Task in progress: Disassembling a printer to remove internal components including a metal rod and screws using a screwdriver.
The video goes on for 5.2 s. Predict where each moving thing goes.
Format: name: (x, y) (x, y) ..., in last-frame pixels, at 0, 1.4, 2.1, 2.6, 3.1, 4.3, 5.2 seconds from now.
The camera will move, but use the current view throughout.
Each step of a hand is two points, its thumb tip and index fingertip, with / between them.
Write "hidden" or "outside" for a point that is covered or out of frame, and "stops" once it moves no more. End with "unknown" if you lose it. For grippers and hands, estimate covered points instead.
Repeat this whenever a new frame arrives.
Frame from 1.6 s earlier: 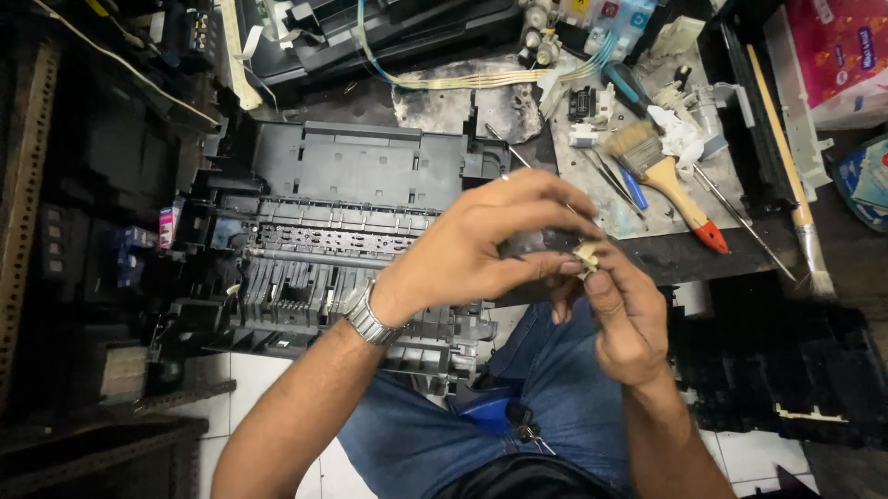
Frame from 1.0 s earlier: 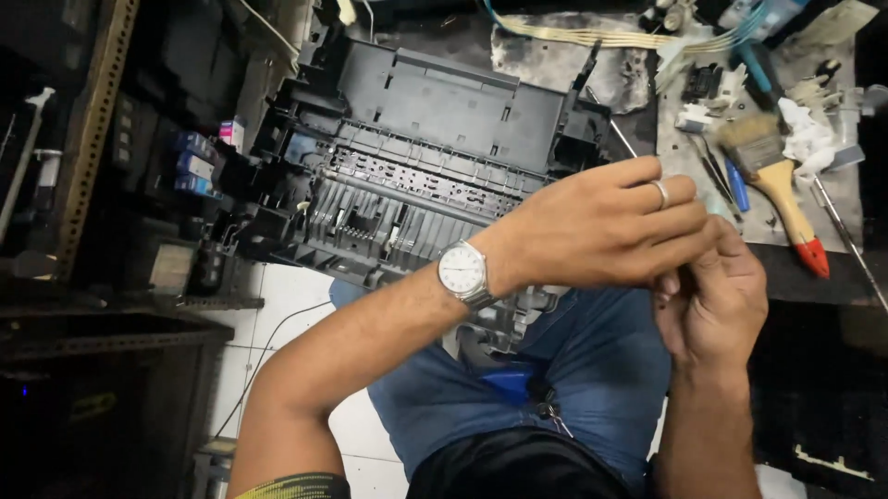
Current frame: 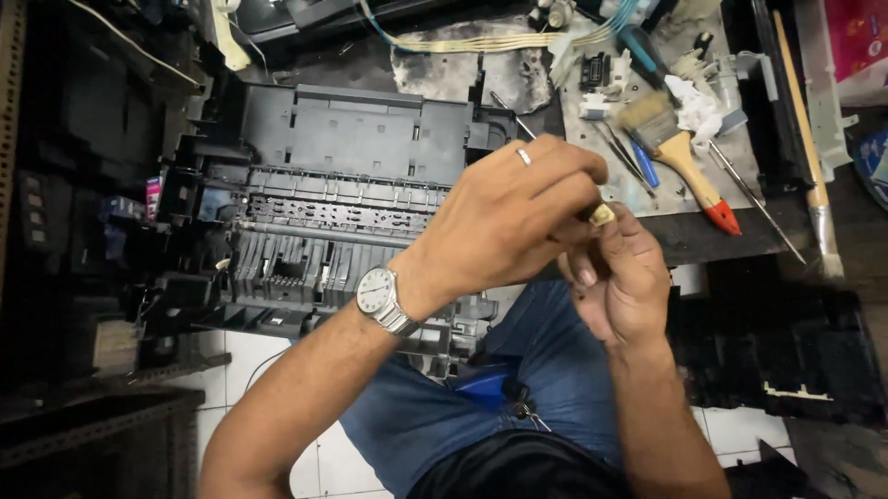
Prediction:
small cream plastic part: (601, 215) (613, 211) (712, 146) (739, 27) (675, 108) stops
metal roller rod with cream gear: (347, 237) (347, 237) (347, 237) (347, 237) (347, 237) (347, 237) (427, 279)
black plastic printer chassis: (340, 222) (340, 222) (340, 222) (340, 222) (340, 222) (411, 251) (414, 256)
left hand: (589, 221)/(587, 203) (595, 218)/(601, 196) (622, 230)/(640, 168) unknown
right hand: (615, 224)/(596, 212) (608, 226)/(584, 207) (696, 171)/(693, 159) (738, 37)/(751, 21) (728, 123)/(747, 105) (564, 310)/(564, 252) (574, 316)/(578, 258)

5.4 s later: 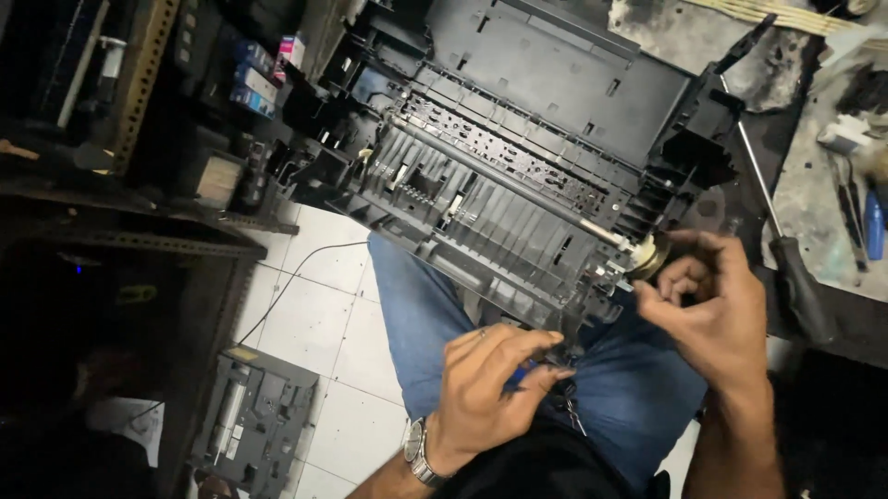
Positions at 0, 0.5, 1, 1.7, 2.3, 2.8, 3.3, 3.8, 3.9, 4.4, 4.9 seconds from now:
dark metal tweezers: (849, 211) (849, 211) (849, 211) (849, 211) (849, 211) (849, 211) (849, 211) (849, 211) outside (731, 283) (696, 258)
left hand: (566, 368)/(555, 339) (560, 362)/(551, 334) (560, 364)/(552, 335) (563, 365)/(555, 335) (552, 355)/(552, 324) (602, 411)/(591, 415) (667, 366)/(647, 373) (651, 370)/(632, 371) (646, 371)/(626, 371) (651, 362)/(661, 337) (641, 373)/(649, 359)
right hand: (642, 291)/(678, 239) (637, 284)/(664, 231) (654, 282)/(687, 232) (640, 274)/(671, 231) (645, 268)/(663, 226) (688, 264)/(694, 258) (883, 248)/outside outside outside (770, 281)/(756, 259) (727, 245)/(730, 223)

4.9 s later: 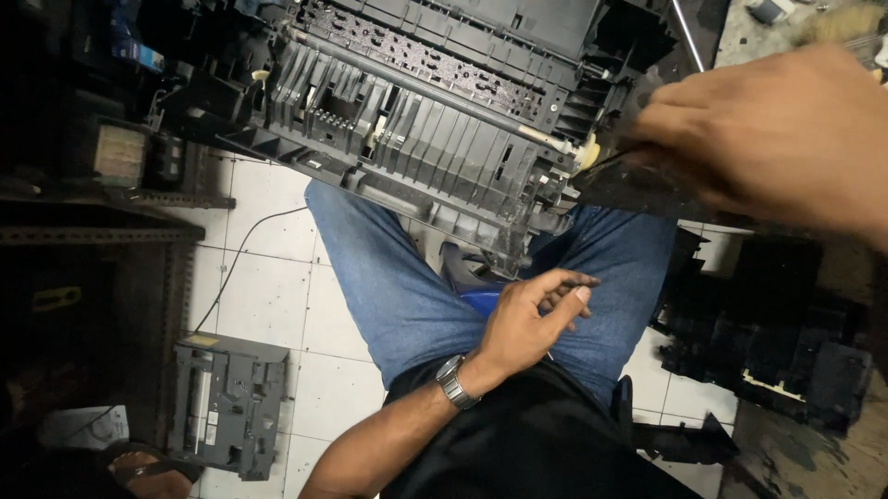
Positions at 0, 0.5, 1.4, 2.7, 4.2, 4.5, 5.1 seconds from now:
metal roller rod with cream gear: (438, 93) (438, 93) (438, 93) (438, 93) (445, 108) (446, 105) (460, 96)
dark metal tweezers: (610, 161) (621, 156) (634, 149) (769, 75) stops
left hand: (583, 301)/(591, 286) (583, 300)/(591, 287) (588, 302)/(598, 287) (543, 362)/(563, 346) (543, 268)/(546, 242) (539, 267)/(546, 241) (540, 256)/(532, 225)
right hand: (656, 155)/(658, 131) (645, 154)/(627, 152) (722, 127)/(696, 129) (787, 110)/(812, 91) (599, 212)/(626, 149) (607, 210)/(626, 152) (605, 207)/(625, 135)

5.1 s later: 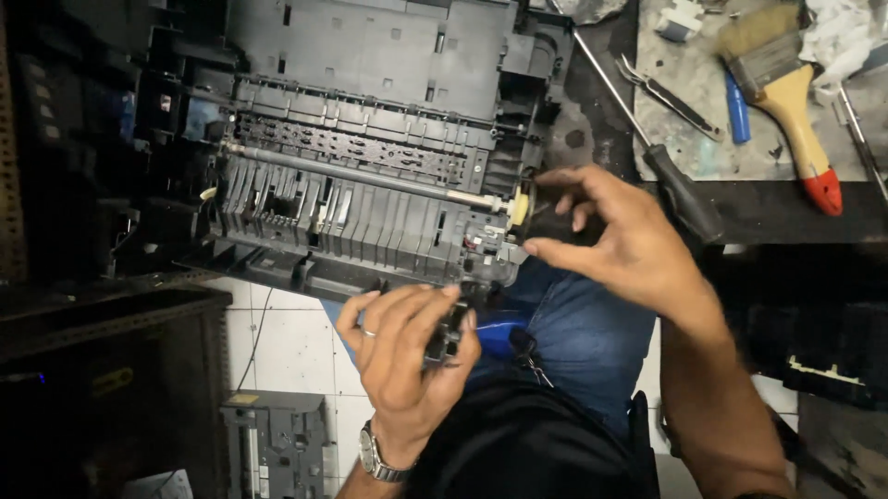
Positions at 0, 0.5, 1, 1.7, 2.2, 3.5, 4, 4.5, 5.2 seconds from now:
black plastic printer chassis: (361, 152) (373, 147) (367, 148) (363, 142) (344, 145) (315, 161) (301, 169) (306, 169) (296, 165)
left hand: (473, 315)/(452, 293) (470, 319)/(461, 309) (467, 321)/(457, 315) (467, 324)/(459, 311) (461, 316)/(451, 302) (457, 334)/(434, 310) (443, 328)/(428, 309) stops
right hand: (534, 256)/(541, 185) (532, 256)/(552, 187) (543, 259)/(553, 191) (548, 227)/(550, 191) (534, 218)/(508, 202) (585, 227)/(547, 197) (583, 224)/(551, 206) (603, 224)/(570, 208) (580, 231)/(535, 198)

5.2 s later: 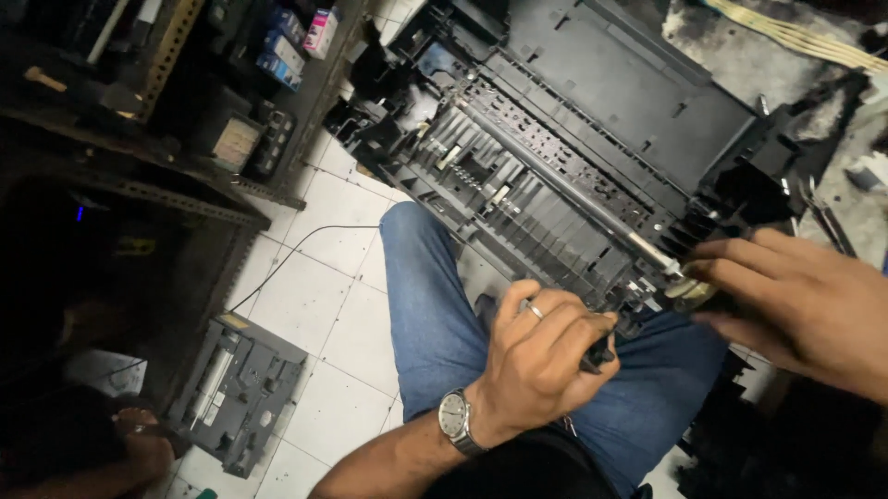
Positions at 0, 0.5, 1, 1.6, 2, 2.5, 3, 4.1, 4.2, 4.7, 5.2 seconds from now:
metal roller rod with cream gear: (566, 187) (577, 186) (568, 182) (595, 189) (671, 178) (757, 166) (751, 172) (678, 248) (671, 250) (660, 257) (659, 264)
black plastic printer chassis: (563, 158) (572, 153) (566, 152) (570, 151) (525, 131) (550, 126) (561, 127) stops
left hand: (614, 346)/(610, 325) (621, 351)/(613, 328) (610, 340)/(607, 325) (623, 345)/(622, 328) (599, 294)/(596, 292) (601, 308)/(603, 297) (649, 370)/(613, 276) (671, 286)/(658, 251) (670, 284)/(649, 257) (664, 288)/(633, 269) (666, 294)/(630, 268)
right hand: (725, 323)/(698, 278) (749, 321)/(714, 278) (746, 304)/(698, 279) (755, 333)/(734, 284) unknown

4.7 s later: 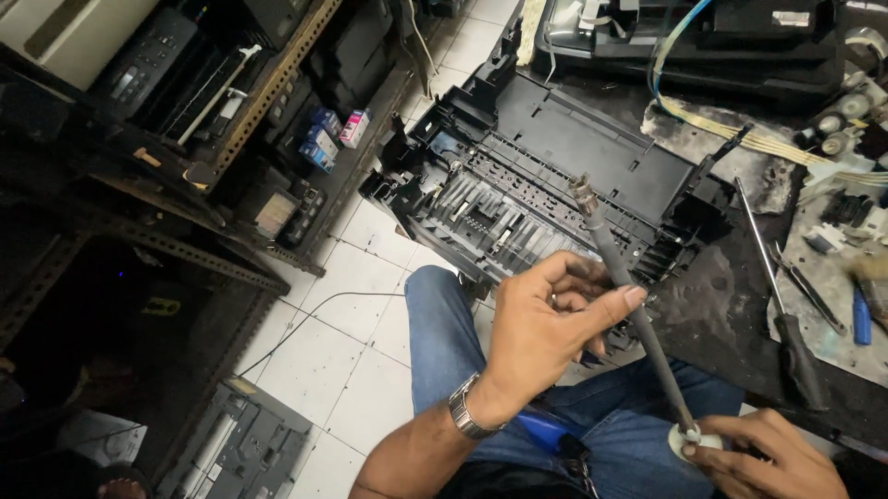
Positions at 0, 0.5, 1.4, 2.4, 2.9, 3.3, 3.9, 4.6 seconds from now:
metal roller rod with cream gear: (635, 308) (635, 312) (608, 318) (622, 325) (619, 331) (611, 331) (616, 329) (831, 311)
left hand: (631, 301)/(609, 294) (634, 307)/(608, 295) (626, 301)/(601, 287) (601, 290)/(599, 288) (618, 310)/(600, 294) (617, 311)/(597, 294) (632, 316)/(609, 302) (534, 329)/(529, 312)
right hand: (707, 472)/(692, 454) (701, 479)/(687, 464) (696, 496)/(699, 446) (704, 477)/(710, 442) (682, 489)/(690, 461) outside/(671, 456) (703, 482)/(643, 450) (878, 488)/(852, 460)

